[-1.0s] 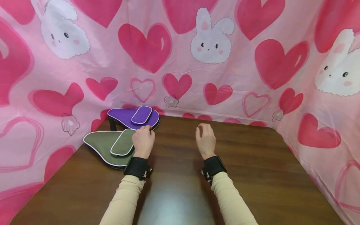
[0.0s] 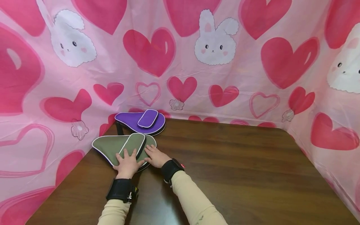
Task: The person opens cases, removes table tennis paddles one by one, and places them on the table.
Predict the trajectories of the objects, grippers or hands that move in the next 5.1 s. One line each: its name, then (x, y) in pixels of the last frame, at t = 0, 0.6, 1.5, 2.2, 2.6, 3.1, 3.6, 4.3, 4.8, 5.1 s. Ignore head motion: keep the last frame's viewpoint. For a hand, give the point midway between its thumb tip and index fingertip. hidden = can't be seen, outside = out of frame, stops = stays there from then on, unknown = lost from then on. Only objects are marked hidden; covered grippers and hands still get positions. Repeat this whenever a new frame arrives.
olive green paddle case: (125, 150) (131, 152) (164, 157) (192, 153) (199, 150) stops
left hand: (136, 156) (145, 159) (177, 165) (198, 165) (200, 162) (194, 159) stops
right hand: (142, 155) (149, 158) (183, 163) (205, 168) (205, 169) (196, 169) (190, 164) (195, 163) (221, 167) (221, 167)

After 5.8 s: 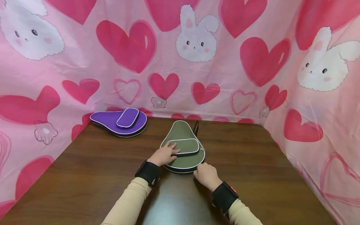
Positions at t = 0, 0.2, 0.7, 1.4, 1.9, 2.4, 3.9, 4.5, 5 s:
left hand: (176, 156) (176, 156) (178, 162) (178, 160) (178, 160) (178, 160) (182, 164) (182, 163) (177, 155)
right hand: (196, 176) (194, 177) (206, 165) (209, 161) (205, 172) (199, 179) (212, 162) (206, 173) (197, 175)

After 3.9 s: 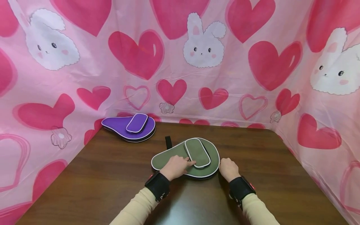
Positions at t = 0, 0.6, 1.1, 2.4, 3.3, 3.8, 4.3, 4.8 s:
left hand: (189, 170) (189, 168) (185, 160) (180, 164) (189, 172) stops
right hand: (221, 168) (214, 179) (204, 181) (199, 176) (203, 165) unknown

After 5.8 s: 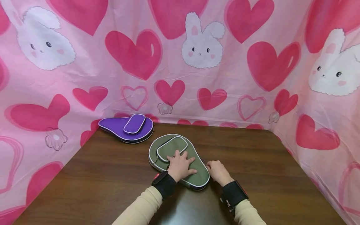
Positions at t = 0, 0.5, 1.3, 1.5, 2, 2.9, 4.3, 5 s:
left hand: (193, 167) (193, 165) (186, 166) (186, 167) (185, 164) (184, 164) (193, 185) (189, 174)
right hand: (205, 171) (208, 181) (211, 166) (211, 163) (213, 163) (207, 180) (176, 156) (189, 155)

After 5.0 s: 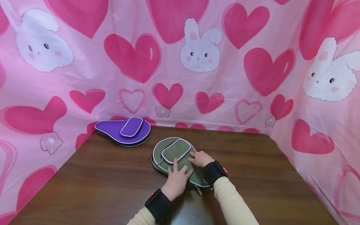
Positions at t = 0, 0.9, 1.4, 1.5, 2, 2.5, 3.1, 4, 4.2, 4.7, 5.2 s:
olive green paddle case: (180, 162) (195, 163) (195, 162) (195, 162) (194, 159) (184, 162) (174, 165) stops
left hand: (187, 178) (184, 172) (185, 172) (188, 173) (205, 178) (173, 147) (133, 142) (133, 151) (149, 148) (178, 182) (178, 184)
right hand: (186, 158) (197, 167) (205, 159) (206, 159) (212, 151) (178, 140) (147, 173) (148, 180) (162, 163) (190, 162) (192, 163)

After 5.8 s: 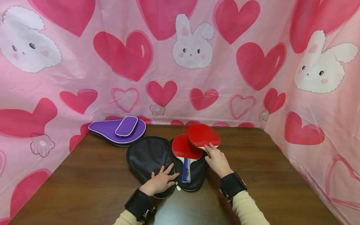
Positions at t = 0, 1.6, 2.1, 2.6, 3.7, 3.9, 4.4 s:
red table tennis paddle: (205, 139) hidden (251, 143) stops
red table tennis paddle: (187, 151) (187, 151) (187, 151) (187, 151) (187, 148) (187, 149) (191, 144)

